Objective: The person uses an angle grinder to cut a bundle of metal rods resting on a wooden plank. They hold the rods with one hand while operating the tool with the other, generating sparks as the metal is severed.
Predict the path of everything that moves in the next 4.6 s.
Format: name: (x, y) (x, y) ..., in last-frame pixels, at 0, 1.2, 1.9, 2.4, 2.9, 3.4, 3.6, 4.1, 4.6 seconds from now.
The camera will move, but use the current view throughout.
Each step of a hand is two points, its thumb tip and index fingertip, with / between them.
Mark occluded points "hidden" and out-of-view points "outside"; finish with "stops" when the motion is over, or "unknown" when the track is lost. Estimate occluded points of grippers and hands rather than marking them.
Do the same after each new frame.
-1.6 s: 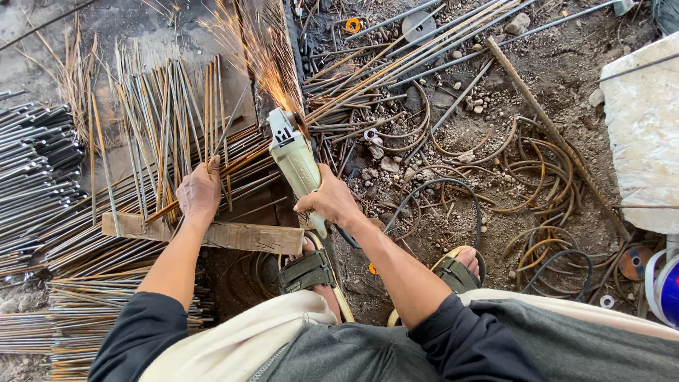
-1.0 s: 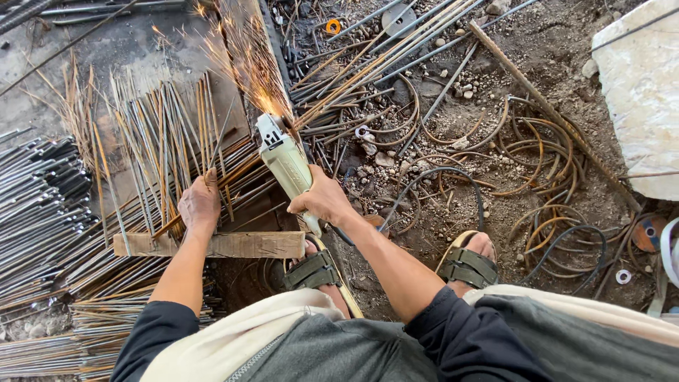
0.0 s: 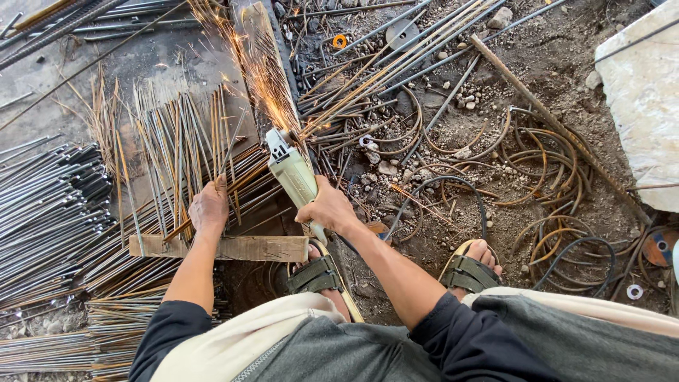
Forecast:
right hand: (298, 218)/(310, 182) (290, 207)/(304, 169) (288, 211)/(303, 171) (293, 217)/(307, 178) (290, 210)/(303, 173) (291, 207)/(302, 170) (293, 210)/(303, 175) (295, 209)/(304, 171) (298, 216)/(308, 178)

